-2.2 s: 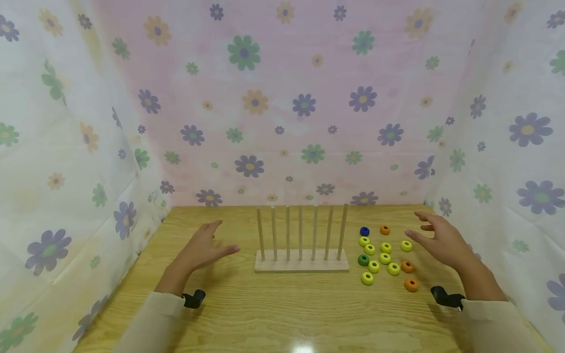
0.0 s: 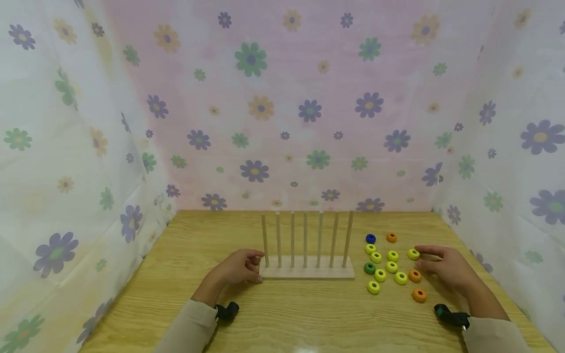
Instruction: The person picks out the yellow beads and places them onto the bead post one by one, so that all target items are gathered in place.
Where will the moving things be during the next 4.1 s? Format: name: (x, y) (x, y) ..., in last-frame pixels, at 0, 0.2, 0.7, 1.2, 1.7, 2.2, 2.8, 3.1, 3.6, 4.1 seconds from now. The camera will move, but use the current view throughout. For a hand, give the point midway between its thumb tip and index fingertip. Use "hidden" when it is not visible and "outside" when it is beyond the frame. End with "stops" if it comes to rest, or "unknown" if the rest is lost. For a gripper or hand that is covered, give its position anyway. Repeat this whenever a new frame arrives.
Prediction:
yellow bead: (413, 254) (413, 254) (413, 254) (413, 254) (412, 257) (414, 252) (412, 245) (407, 239) (401, 228) (393, 217)
right hand: (421, 255) (421, 255) (420, 257) (419, 257) (419, 258) (422, 254) (419, 246) (414, 240) (408, 229) (399, 219)

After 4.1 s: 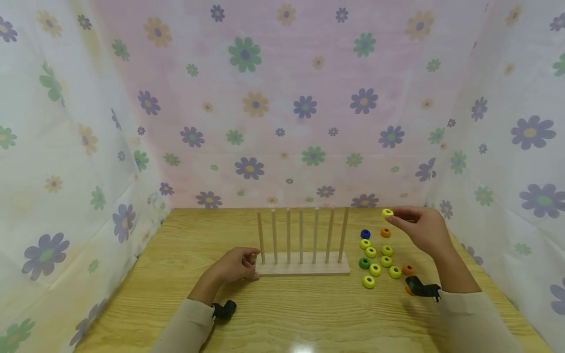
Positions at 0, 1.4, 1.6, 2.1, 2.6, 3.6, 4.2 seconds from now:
yellow bead: (388, 213) (362, 199) (359, 197) (348, 196) (336, 195) (313, 195) (294, 198)
right hand: (394, 215) (369, 202) (365, 200) (354, 197) (343, 196) (318, 197) (299, 200)

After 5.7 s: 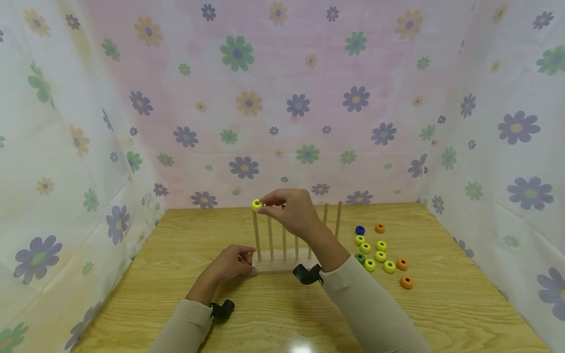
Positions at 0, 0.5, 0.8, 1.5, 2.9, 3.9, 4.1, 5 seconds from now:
yellow bead: (257, 205) (255, 205) (254, 206) (253, 208) (252, 209) (260, 259) stops
right hand: (263, 208) (262, 209) (260, 209) (260, 211) (259, 212) (262, 208) (265, 207) (302, 214)

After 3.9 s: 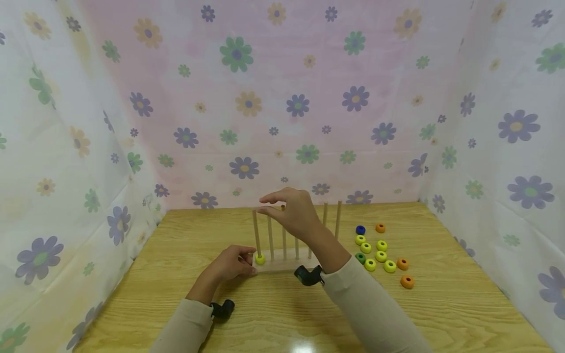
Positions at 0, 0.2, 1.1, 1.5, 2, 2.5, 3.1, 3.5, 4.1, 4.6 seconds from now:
right hand: (262, 207) (265, 207) (302, 214) (329, 217) (365, 216) (382, 229) (391, 239) (390, 244) stops

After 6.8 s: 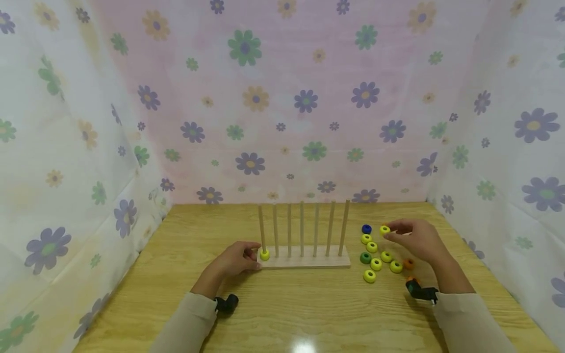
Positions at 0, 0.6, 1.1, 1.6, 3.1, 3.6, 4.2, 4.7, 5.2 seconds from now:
yellow bead: (385, 230) (380, 225) (375, 218) (368, 212) (351, 196) (340, 194) (327, 193) (318, 193) (308, 194)
right hand: (391, 232) (386, 227) (381, 220) (374, 214) (358, 199) (347, 196) (332, 195) (324, 196) (314, 196)

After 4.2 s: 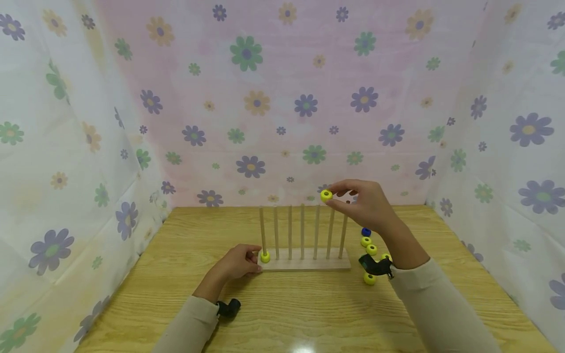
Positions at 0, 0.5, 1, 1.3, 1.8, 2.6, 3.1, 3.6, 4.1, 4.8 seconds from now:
yellow bead: (327, 195) (318, 196) (308, 196) (303, 197) (290, 197) (274, 200) (266, 201) (262, 202) stops
right hand: (332, 197) (324, 198) (314, 198) (308, 199) (294, 200) (279, 204) (271, 204) (266, 205) stops

